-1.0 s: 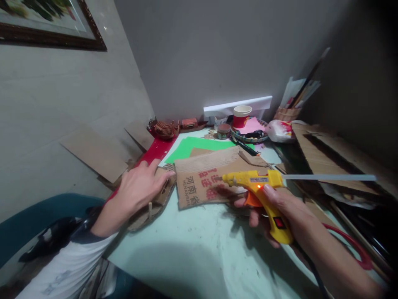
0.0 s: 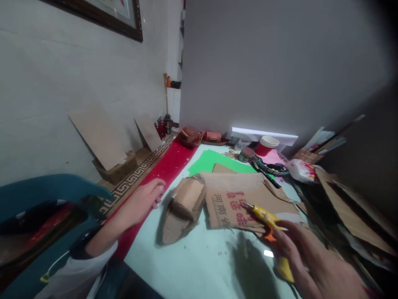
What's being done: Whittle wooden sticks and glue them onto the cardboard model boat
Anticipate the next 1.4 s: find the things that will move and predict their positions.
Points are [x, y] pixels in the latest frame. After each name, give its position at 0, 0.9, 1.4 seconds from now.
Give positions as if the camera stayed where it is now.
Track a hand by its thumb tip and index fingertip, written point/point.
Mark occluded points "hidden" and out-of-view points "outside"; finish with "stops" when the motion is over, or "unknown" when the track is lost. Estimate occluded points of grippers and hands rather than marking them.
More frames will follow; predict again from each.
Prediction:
yellow hot glue gun: [287, 234] [273, 236] [273, 236]
left hand: [165, 185]/[167, 190] [171, 203]/[176, 186] [172, 203]/[173, 188]

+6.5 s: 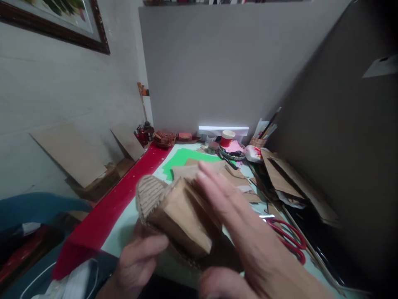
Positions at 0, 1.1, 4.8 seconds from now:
cardboard model boat: [183, 223] [185, 214] [181, 183]
left hand: [164, 227]/[159, 196] [166, 198]/[178, 197] [166, 181]/[176, 172]

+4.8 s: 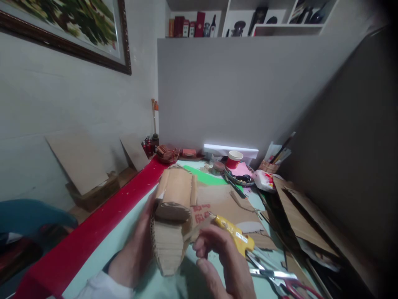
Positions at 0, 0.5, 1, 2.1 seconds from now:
cardboard model boat: [175, 212] [172, 211] [189, 242] [189, 236]
left hand: [157, 209]/[172, 196] [148, 205]/[172, 195] unknown

